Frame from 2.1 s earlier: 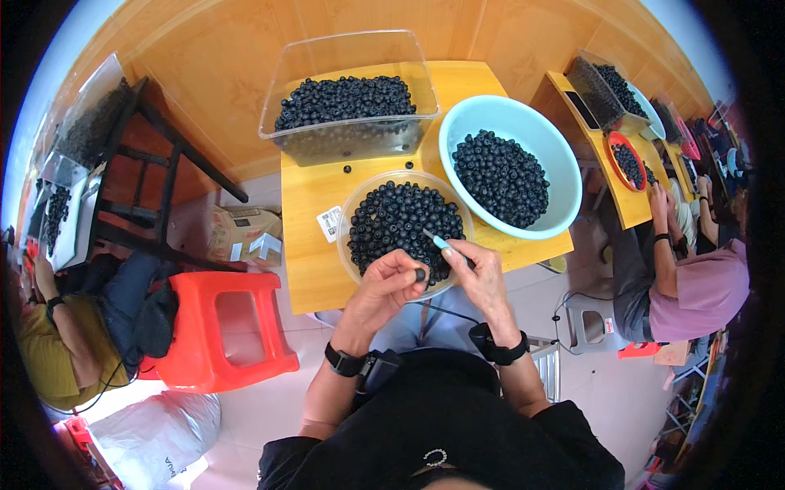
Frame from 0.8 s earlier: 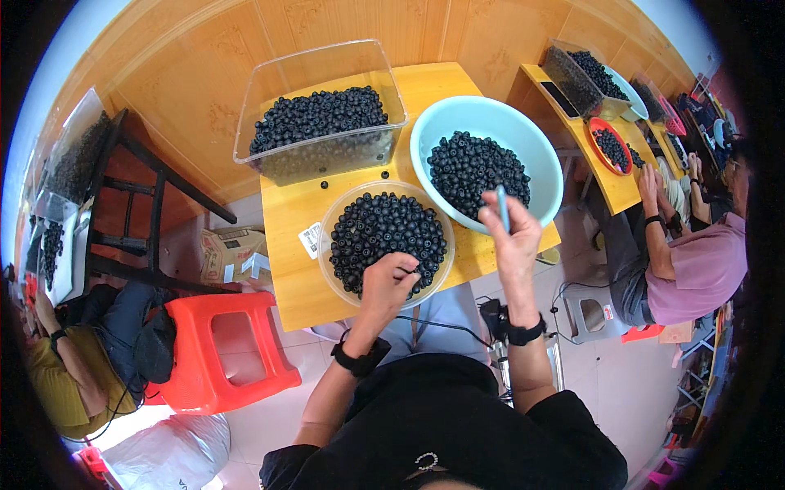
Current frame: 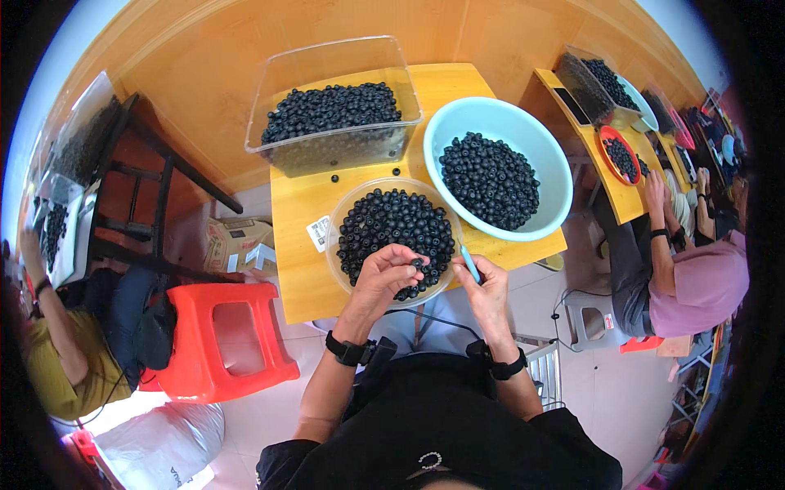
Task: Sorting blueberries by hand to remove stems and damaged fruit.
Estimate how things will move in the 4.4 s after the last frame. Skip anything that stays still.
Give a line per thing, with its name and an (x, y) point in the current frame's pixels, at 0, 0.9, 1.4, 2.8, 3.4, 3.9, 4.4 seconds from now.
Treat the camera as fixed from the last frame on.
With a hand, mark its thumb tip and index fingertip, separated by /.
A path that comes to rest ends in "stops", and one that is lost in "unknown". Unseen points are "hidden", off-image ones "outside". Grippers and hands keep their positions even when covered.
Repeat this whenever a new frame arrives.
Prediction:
small knife with light blue handle: (470, 263) (432, 283) (433, 282) (433, 278) (518, 188) (483, 242) (460, 262)
dark round berry: (417, 263) (411, 269) (411, 270) (418, 291) (503, 183) hidden hidden
left hand: (412, 266)/(412, 258) (400, 268)/(406, 257) (399, 268)/(405, 261) (414, 289)/(409, 277) (380, 262)/(378, 256) (410, 272)/(412, 261) (408, 273)/(413, 266)
right hand: (455, 269)/(454, 263) (432, 289)/(432, 275) (432, 290)/(432, 275) (421, 297)/(419, 287) (492, 203)/(500, 179) (469, 247)/(469, 238) (451, 270)/(451, 263)

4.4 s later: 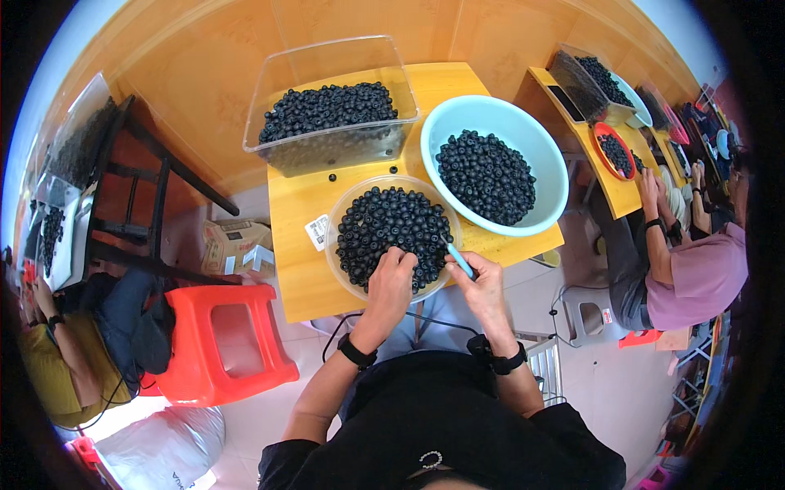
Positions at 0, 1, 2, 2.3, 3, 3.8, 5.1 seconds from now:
small knife with light blue handle: (459, 258) (449, 268) (427, 277) (427, 277) (439, 254) (491, 208) (450, 259)
dark round berry: hidden (393, 259) (402, 264) (402, 265) (411, 276) hidden hidden
left hand: (407, 270)/(412, 264) (391, 262)/(390, 247) (393, 267)/(396, 257) (392, 267)/(394, 258) (404, 278)/(403, 270) (411, 270)/(413, 266) (284, 241)/(346, 213)
right hand: (450, 267)/(449, 259) (440, 276)/(440, 268) (426, 283)/(425, 271) (425, 284)/(425, 270) (433, 264)/(432, 255) (477, 218)/(486, 197) (444, 267)/(463, 234)

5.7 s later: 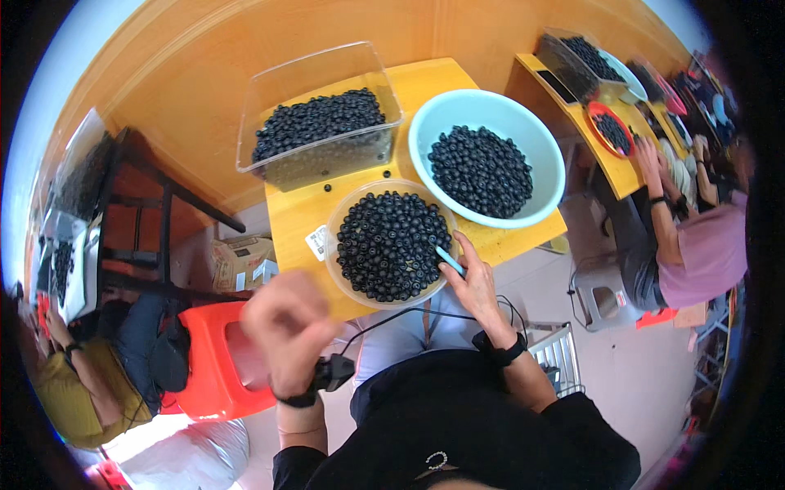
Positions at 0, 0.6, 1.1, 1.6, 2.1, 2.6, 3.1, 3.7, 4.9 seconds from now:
left hand: (317, 316)/(317, 321) (354, 332)/(335, 313) (279, 401)/(263, 376) (274, 444)/(253, 413) outside/(225, 473) outside outside unknown

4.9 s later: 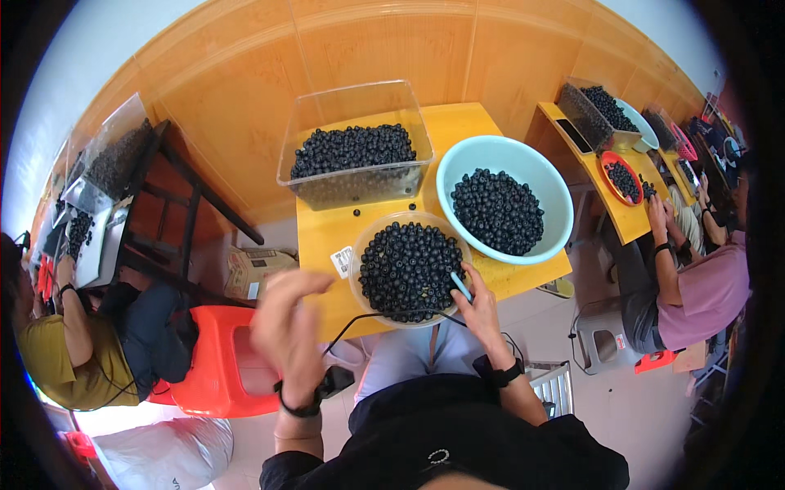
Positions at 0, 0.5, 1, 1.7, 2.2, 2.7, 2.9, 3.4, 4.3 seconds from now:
small knife with light blue handle: (460, 285) (457, 290) (463, 291) (455, 327) (449, 283) (434, 289) (433, 291) (444, 269) (440, 296)
dark round berry: hidden hidden hidden hidden (405, 276) (412, 280) (412, 281) (415, 304) (423, 313)
left hand: (312, 292)/(317, 282) (404, 268)/(398, 237) (380, 299)/(379, 280) (391, 278)/(393, 266) (403, 283)/(400, 269) (405, 283)/(405, 274) (404, 283)/(404, 275) (403, 299)/(405, 294) (416, 312)/(414, 298)
right hand: (455, 293)/(465, 264) (453, 296)/(460, 268) (456, 298)/(470, 269) (449, 331)/(450, 320) (449, 292)/(445, 283) (433, 295)/(430, 284) (433, 295)/(430, 284) (447, 274)/(447, 267) (425, 311)/(425, 306)

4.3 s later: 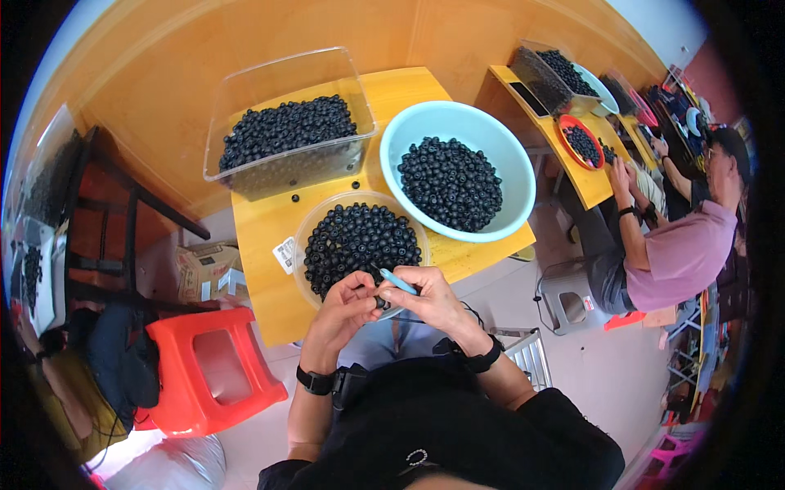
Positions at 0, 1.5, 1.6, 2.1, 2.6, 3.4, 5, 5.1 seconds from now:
small knife with light blue handle: (396, 282) (418, 269) (422, 268) (421, 270) (405, 281) (393, 287) stops
dark round berry: hidden hidden hidden (356, 272) (364, 274) (371, 279) (370, 305) (393, 282)
left hand: (372, 302)/(369, 286) (352, 268)/(351, 255) (347, 261)/(345, 249) (346, 269)/(349, 262) (358, 276)/(362, 264) (361, 281)/(361, 274) (369, 300)/(362, 288) (371, 308)/(365, 295)
right hand: (383, 300)/(382, 294) (413, 276)/(413, 267) (416, 275)/(417, 266) (415, 277)/(415, 269) (402, 290)/(400, 275) (391, 292)/(392, 281) (369, 310)/(370, 301) (373, 312)/(374, 303)

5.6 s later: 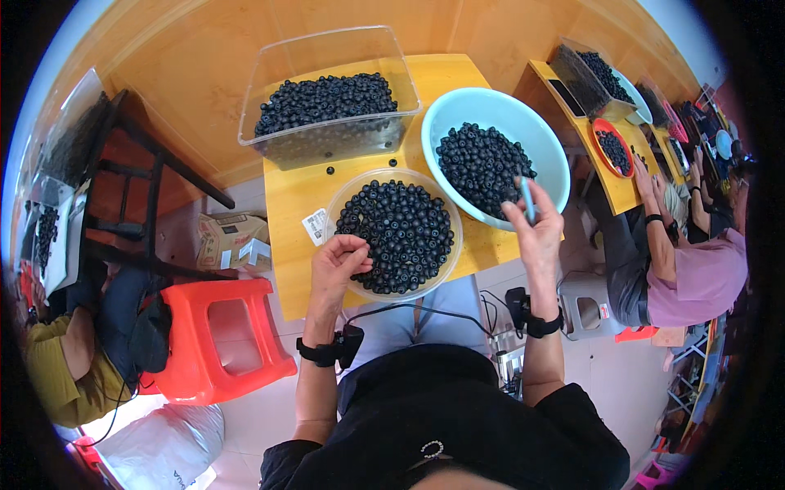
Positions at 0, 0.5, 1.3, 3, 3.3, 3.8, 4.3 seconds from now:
small knife with light blue handle: (527, 200) (476, 241) (425, 270) (426, 275) (436, 258) (431, 281) (436, 280)
dark round berry: hidden hidden (403, 258) (405, 267) (406, 280) (418, 288) (421, 292)
left hand: (366, 250)/(365, 243) (397, 254)/(394, 241) (397, 262)/(399, 248) (394, 268)/(394, 260) (398, 279)/(396, 271) (411, 290)/(406, 273) (413, 290)/(410, 279)
right hand: (504, 208)/(512, 191) (466, 247)/(468, 236) (425, 277)/(424, 263) (429, 283)/(426, 269) (439, 266)/(440, 253) (419, 293)/(416, 278) (422, 303)/(419, 289)

